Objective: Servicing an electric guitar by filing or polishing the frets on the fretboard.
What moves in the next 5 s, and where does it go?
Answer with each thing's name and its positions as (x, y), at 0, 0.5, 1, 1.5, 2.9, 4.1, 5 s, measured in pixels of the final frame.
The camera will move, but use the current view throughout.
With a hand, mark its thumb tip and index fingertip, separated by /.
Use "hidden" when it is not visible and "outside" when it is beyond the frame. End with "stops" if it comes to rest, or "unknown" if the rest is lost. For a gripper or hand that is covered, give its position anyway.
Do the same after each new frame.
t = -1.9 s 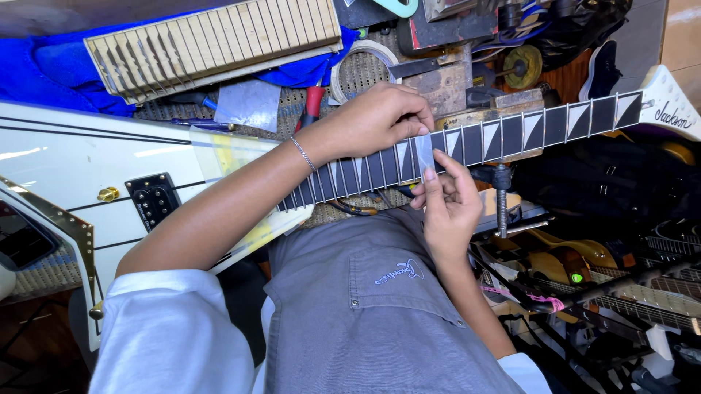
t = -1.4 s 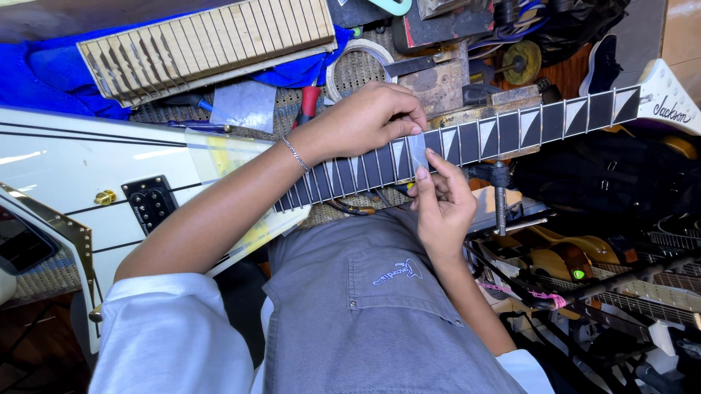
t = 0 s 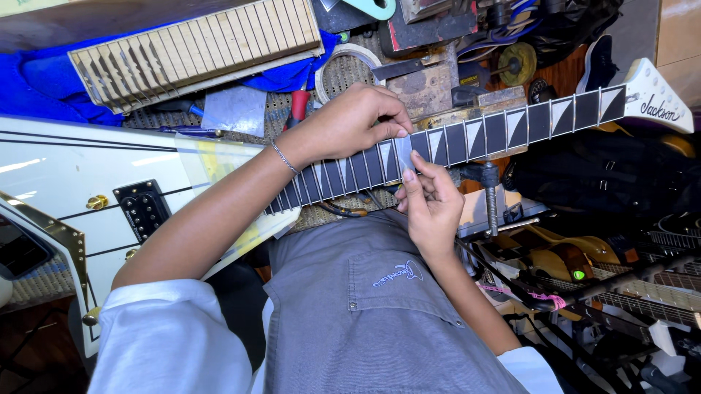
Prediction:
flat steel utility blade: (404, 155) (405, 156) (405, 156) (403, 156) (407, 215) (394, 226) (454, 128)
left hand: (408, 132)/(403, 134) (408, 133)/(405, 135) (408, 131)/(403, 134) (408, 132)/(402, 133) (407, 238)/(401, 225) (390, 240)/(384, 230) (455, 107)/(456, 105)
right hand: (408, 172)/(411, 154) (410, 172)/(413, 154) (412, 172)/(415, 153) (410, 172)/(413, 154) (410, 238)/(425, 203) (402, 250)/(403, 219) (461, 142)/(463, 138)

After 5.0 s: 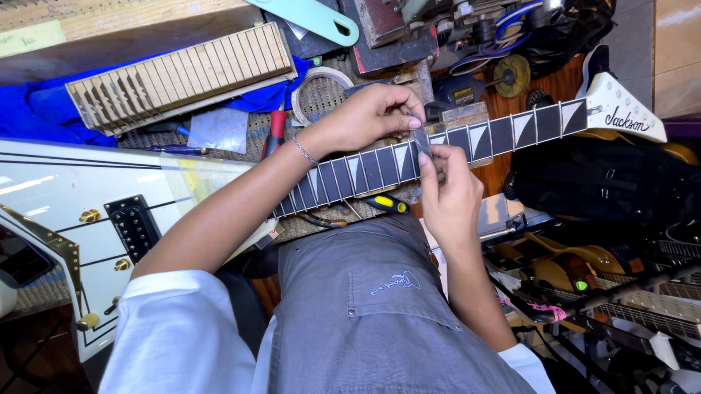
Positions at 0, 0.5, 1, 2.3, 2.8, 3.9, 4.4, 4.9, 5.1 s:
flat steel utility blade: (421, 142) (417, 137) (420, 134) (423, 129) (425, 131) (422, 140) (424, 135) (459, 127) (478, 136)
left hand: (420, 123)/(422, 121) (416, 114)/(420, 113) (418, 111)/(425, 111) (418, 108)/(426, 111) (423, 108)/(428, 110) (423, 117)/(426, 120) (424, 113)/(427, 118) (428, 114)/(425, 110) (425, 155)/(421, 138)
right hand: (427, 156)/(429, 152) (421, 153)/(425, 165) (426, 150)/(429, 165) (428, 148)/(430, 164) (430, 148)/(433, 166) (425, 157)/(428, 174) (428, 154)/(430, 171) (458, 153)/(453, 170) (478, 162)/(471, 176)

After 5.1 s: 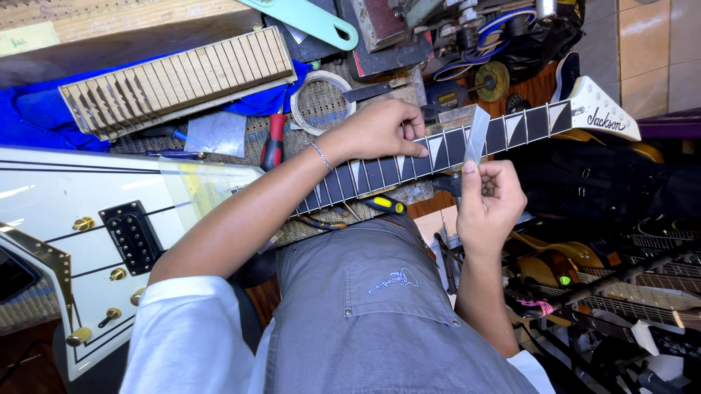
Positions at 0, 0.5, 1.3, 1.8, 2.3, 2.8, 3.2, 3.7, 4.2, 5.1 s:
flat steel utility blade: (476, 136) (453, 173) (438, 223) (411, 275) (397, 243) (467, 194) (483, 202) (438, 209) (434, 210) (430, 210)
left hand: (424, 155)/(420, 139) (434, 150)/(435, 122) (447, 243)/(442, 236) (413, 283)/(406, 270) (389, 260)/(383, 234) (330, 283)/(335, 272) (354, 275)/(358, 264) (356, 264)/(362, 255) (368, 253)/(373, 245) (371, 242)/(375, 235)
right hand: (478, 161)/(471, 175) (453, 198)/(443, 209) (451, 238)/(451, 247) (428, 283)/(435, 291) (412, 258)/(419, 268) (478, 214)/(480, 217) (492, 222)/(493, 226) (453, 221)/(456, 226) (450, 222)/(454, 226) (445, 221)/(450, 225)

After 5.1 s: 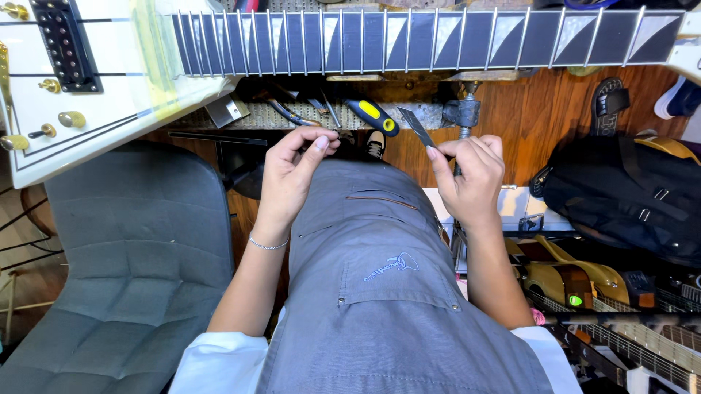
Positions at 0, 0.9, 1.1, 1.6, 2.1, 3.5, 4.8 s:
flat steel utility blade: (416, 128) (488, 161) (498, 235) (444, 287) (440, 290) (431, 279) (381, 297)
left hand: (325, 138)/(335, 134) (419, 133)/(428, 130) (477, 162)/(489, 150) (476, 195)/(464, 176) (477, 191)/(476, 176) (480, 185)/(462, 169) (470, 147)/(457, 139)
right hand: (430, 147)/(436, 156) (483, 179)/(474, 189) (485, 251)/(477, 257) (434, 298)/(428, 300) (431, 301)/(425, 303) (422, 289)/(416, 292) (373, 303)/(369, 302)

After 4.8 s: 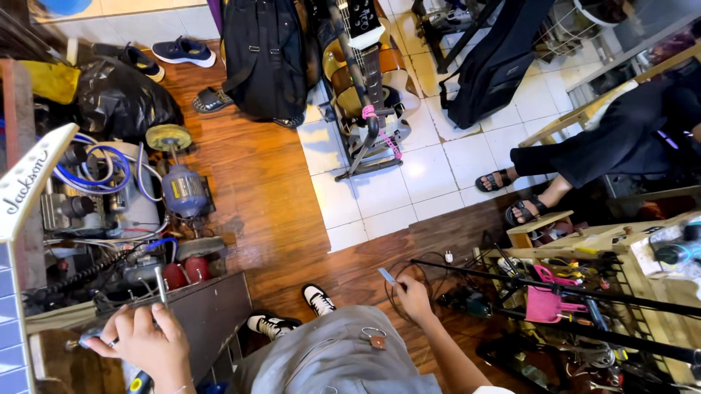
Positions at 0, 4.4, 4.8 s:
flat steel utility blade: (388, 277) (344, 206) (348, 198)
left hand: (154, 306)/(158, 312) (170, 259)/(167, 262) (177, 248)/(173, 254)
right hand: (395, 285)/(397, 288) (355, 210)/(348, 201) (358, 204)/(357, 206)

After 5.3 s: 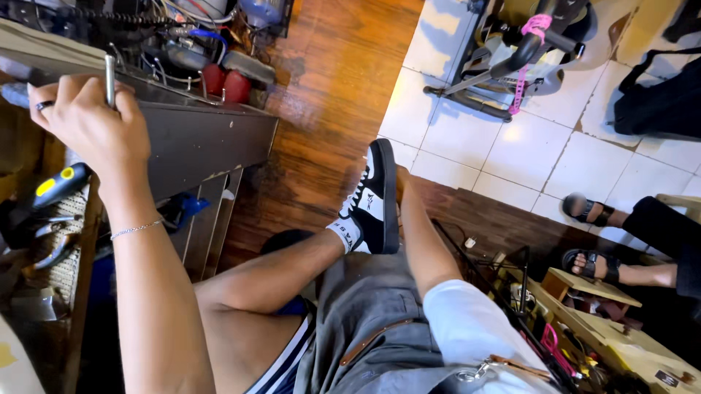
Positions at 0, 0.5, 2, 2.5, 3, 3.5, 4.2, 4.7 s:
flat steel utility blade: (400, 151) (402, 147) (461, 174) (471, 191) (324, 188) (196, 212) (149, 98) (131, 124)
left hand: (116, 91)/(113, 102) (110, 86)/(112, 101) (152, 77)/(138, 84) (325, 248)/(312, 233) (244, 262)/(242, 258) (223, 280)/(223, 272) (237, 282)/(237, 276) (201, 271)/(199, 264)
right hand: (405, 156)/(403, 157) (397, 159)/(394, 166) (461, 186)/(458, 188) (468, 206)/(462, 213) (331, 208)/(332, 207) (212, 226)/(220, 224) (165, 109)/(179, 105) (145, 134)/(160, 133)

